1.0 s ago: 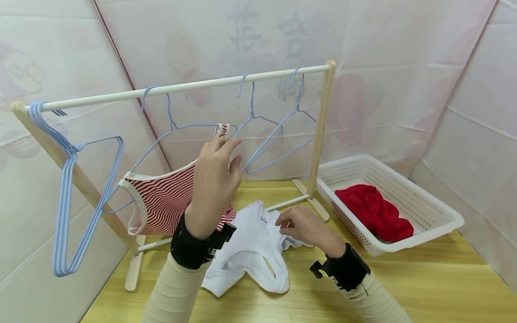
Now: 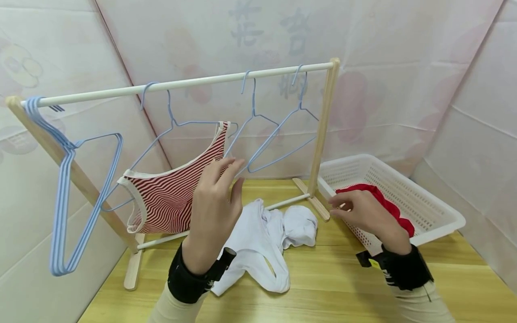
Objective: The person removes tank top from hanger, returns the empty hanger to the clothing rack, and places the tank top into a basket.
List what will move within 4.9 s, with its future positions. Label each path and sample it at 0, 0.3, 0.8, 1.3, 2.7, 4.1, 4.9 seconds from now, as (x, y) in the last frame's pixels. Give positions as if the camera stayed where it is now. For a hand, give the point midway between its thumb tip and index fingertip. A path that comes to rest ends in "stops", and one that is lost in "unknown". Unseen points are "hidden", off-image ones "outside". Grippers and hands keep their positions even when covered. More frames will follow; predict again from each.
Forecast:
left hand: (245, 172) (248, 177) (248, 178) (246, 183) (257, 211) (263, 236) (262, 258)
right hand: (335, 212) (361, 209) (403, 207) (441, 208) unknown

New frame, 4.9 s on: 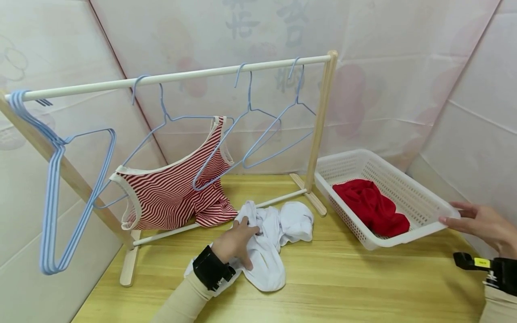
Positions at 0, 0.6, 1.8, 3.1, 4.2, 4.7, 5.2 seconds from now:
white tank top: (263, 242) (265, 244) (269, 229) (282, 237) (292, 226) (298, 221) (310, 207)
left hand: (259, 255) (254, 255) (265, 217) (296, 227) (298, 213) (303, 204) (316, 182)

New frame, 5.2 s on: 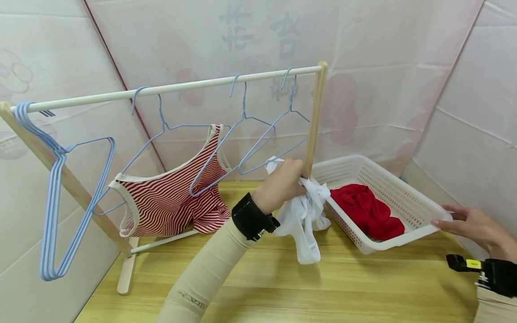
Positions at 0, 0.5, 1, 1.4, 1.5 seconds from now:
white tank top: (303, 210) (316, 202) (327, 211) (337, 205) (338, 202)
left hand: (309, 186) (323, 176) (338, 185) (347, 179) (349, 175)

